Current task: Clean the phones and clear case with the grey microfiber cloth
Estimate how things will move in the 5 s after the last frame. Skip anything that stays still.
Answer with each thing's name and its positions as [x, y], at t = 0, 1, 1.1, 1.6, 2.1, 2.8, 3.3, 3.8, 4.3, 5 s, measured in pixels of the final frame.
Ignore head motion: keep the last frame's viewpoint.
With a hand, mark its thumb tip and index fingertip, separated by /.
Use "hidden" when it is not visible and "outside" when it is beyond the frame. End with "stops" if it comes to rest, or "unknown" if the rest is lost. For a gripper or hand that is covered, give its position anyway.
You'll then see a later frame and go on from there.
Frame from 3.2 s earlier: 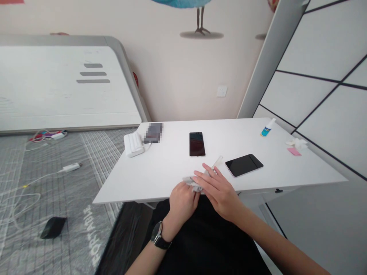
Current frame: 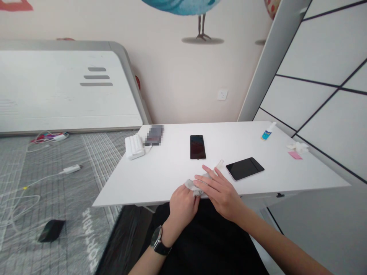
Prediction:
clear phone case: [211, 175] [208, 173] [207, 173] [207, 175] [206, 177] [208, 175] [207, 173] [208, 174] [204, 179] [197, 175]
grey microfiber cloth: [194, 186] [194, 187] [211, 160] [192, 187] [208, 163] [193, 185] [211, 160] [190, 189] [202, 170] [202, 169]
left hand: [197, 189]/[198, 192] [196, 189]/[198, 193] [197, 189]/[200, 190] [195, 189]/[198, 193] [196, 189]/[199, 191] [196, 190]/[197, 194] [197, 189]/[200, 188] [195, 189]/[197, 191] [196, 189]/[198, 191] [193, 176]/[196, 178]
right hand: [212, 180]/[198, 174] [212, 181]/[197, 173] [217, 173]/[205, 164] [210, 181]/[196, 173] [212, 176]/[201, 167] [209, 183]/[196, 175] [216, 173]/[205, 163] [207, 184]/[195, 177] [211, 180]/[199, 171] [213, 171]/[205, 165]

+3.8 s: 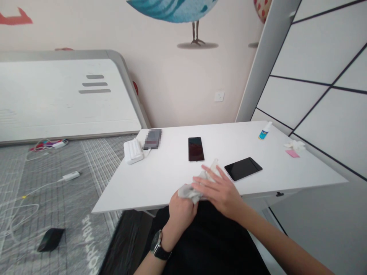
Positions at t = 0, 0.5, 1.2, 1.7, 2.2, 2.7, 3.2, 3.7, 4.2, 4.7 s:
clear phone case: [207, 176] [203, 181] [195, 177] [207, 175] [208, 172] [206, 175] [206, 173] [207, 166] [206, 170] [207, 170]
grey microfiber cloth: [189, 192] [200, 173] [200, 171] [206, 161] [199, 167] [196, 170] [204, 162] [205, 154] [202, 159] [213, 154]
left hand: [195, 192]/[197, 194] [195, 192]/[197, 194] [192, 178]/[194, 181] [200, 181]/[205, 180] [200, 180]/[204, 180] [199, 180]/[203, 182] [200, 179]/[203, 180] [202, 179]/[204, 176] stops
right hand: [206, 186]/[193, 179] [210, 182]/[198, 174] [211, 173]/[204, 167] [214, 175]/[204, 164] [214, 170]/[202, 161] [214, 171]/[200, 161] [215, 169]/[203, 159] [216, 164]/[205, 154] [215, 168]/[201, 160] [222, 159]/[213, 151]

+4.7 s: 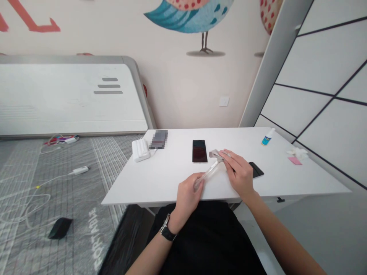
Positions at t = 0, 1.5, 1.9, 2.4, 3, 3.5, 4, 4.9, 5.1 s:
grey microfiber cloth: [217, 156] [218, 164] [202, 173] [218, 160] [212, 164] [212, 167] [215, 160] [202, 175] [210, 170]
left hand: [203, 181]/[206, 178] [205, 182]/[208, 179] [203, 183]/[204, 186] [204, 182]/[207, 177] [203, 183]/[207, 181] [203, 183]/[207, 181] [203, 183]/[207, 179] [202, 183]/[205, 185] [202, 183]/[206, 181]
right hand: [225, 161]/[217, 153] [220, 174]/[211, 164] [211, 184]/[203, 171] [212, 183]/[213, 162] [210, 183]/[210, 165] [206, 187]/[207, 166] [210, 182]/[209, 164] [200, 198]/[200, 172] [207, 183]/[203, 169]

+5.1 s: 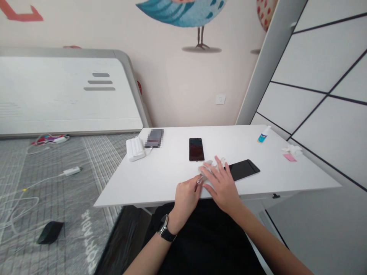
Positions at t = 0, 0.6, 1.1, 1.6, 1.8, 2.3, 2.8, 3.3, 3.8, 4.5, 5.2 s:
clear phone case: [209, 172] [210, 171] [209, 169] [211, 170] [209, 169] [209, 170] [207, 172] [202, 168] [195, 174] [205, 174] [204, 176]
grey microfiber cloth: [206, 167] [216, 156] [194, 170] [216, 157] [200, 166] [209, 160] [206, 163] [208, 157] [205, 166] stops
left hand: [199, 181]/[203, 178] [200, 179]/[204, 174] [198, 179]/[200, 181] [200, 180]/[204, 174] [199, 179]/[202, 178] [199, 180]/[203, 175] [199, 179]/[202, 177] [199, 178]/[201, 177] [193, 175]/[193, 172] [204, 176]/[208, 177] [203, 177]/[207, 179]
right hand: [204, 181]/[200, 166] [222, 168]/[214, 155] [209, 179]/[201, 166] [226, 165]/[216, 156] [216, 175]/[204, 167] [220, 169]/[209, 160] [216, 171]/[204, 163] [212, 175]/[203, 166] [215, 168]/[209, 162] [216, 169]/[205, 162] [215, 172]/[201, 166]

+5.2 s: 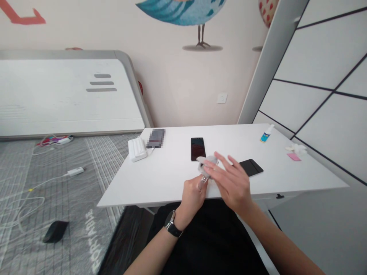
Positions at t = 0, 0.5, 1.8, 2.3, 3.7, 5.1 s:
clear phone case: [206, 176] [207, 172] hidden [200, 171] [207, 174] [204, 179]
grey microfiber cloth: [207, 165] [207, 158] [200, 172] [242, 151] [200, 183] [210, 168]
right hand: [218, 173]/[204, 166] [220, 169]/[207, 163] [219, 176]/[205, 172] [257, 152]/[252, 146] [201, 192]/[195, 183] [204, 191]/[203, 179]

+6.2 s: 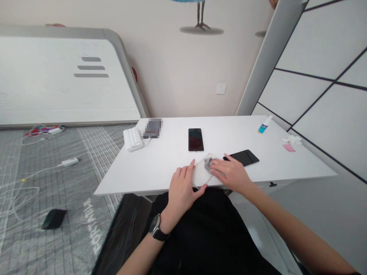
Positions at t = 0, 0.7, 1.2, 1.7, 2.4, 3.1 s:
grey microfiber cloth: [210, 163] [208, 159] [198, 180] [204, 165] [197, 178] [207, 158]
right hand: [207, 180]/[202, 175] [206, 178]/[203, 170] [203, 190]/[199, 178] [201, 183]/[198, 171] [203, 184]/[198, 177] [204, 177]/[201, 172]

